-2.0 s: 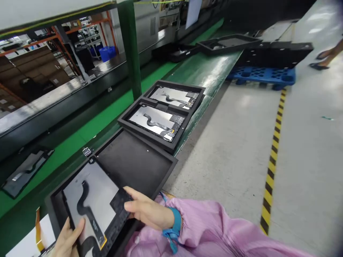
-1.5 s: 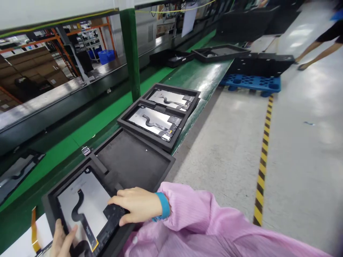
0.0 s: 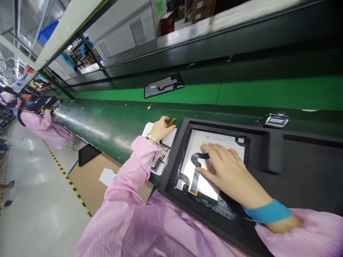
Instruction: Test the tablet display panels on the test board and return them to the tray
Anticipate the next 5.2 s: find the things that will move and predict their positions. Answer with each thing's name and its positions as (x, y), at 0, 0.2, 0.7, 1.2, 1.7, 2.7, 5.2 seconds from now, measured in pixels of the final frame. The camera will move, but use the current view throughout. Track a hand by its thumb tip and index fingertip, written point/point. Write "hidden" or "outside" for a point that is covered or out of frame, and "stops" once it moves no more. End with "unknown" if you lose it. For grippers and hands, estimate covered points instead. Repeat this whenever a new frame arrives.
orange flex cable of test board: (170, 124) (173, 122) (171, 123) (181, 131) (183, 141) (185, 148) hidden
left hand: (174, 126)/(169, 120) (174, 127)/(170, 115) (177, 119)/(178, 125) (185, 133)/(178, 139) (184, 143)/(183, 146) (185, 147)/(183, 152) unknown
right hand: (198, 164)/(202, 148) (199, 163)/(200, 149) (199, 159)/(212, 134) (211, 148)/(190, 150) (193, 155)/(197, 160) (192, 150)/(194, 156) unknown

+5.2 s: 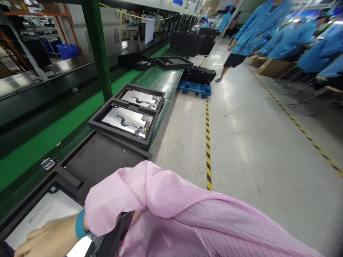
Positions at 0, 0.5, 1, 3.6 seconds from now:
tablet display panel: (48, 223) (48, 223) (48, 223) outside

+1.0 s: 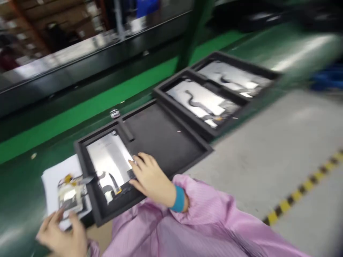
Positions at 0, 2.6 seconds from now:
tablet display panel: (111, 166) (82, 206)
right hand: (128, 180)/(128, 162) (87, 246)/(74, 213)

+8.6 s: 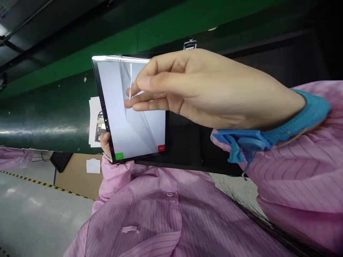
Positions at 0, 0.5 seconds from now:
left hand: (109, 127)/(118, 114) (102, 126)/(110, 120)
right hand: (131, 83)/(143, 93) (149, 62)/(147, 65)

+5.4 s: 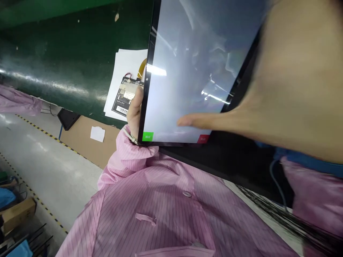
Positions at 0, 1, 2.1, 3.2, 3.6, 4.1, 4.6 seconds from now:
tablet display panel: (196, 68) (184, 75) (224, 92) (233, 102) (224, 97) (192, 103) (193, 101)
left hand: (125, 88)/(159, 73) (131, 87)/(156, 74) (126, 110)/(130, 106) (132, 117)/(136, 107) (137, 91)/(139, 67) (147, 79)/(142, 90) (144, 82)/(144, 92)

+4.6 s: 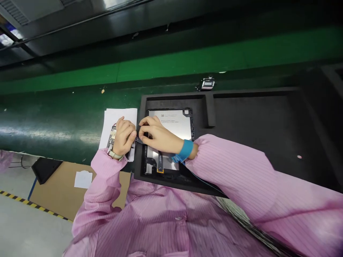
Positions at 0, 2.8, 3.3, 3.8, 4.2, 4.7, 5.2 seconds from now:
tablet display panel: (169, 139) hidden (180, 16) stops
right hand: (140, 135)/(141, 139) (238, 149)/(229, 134) (249, 148)/(242, 142) unknown

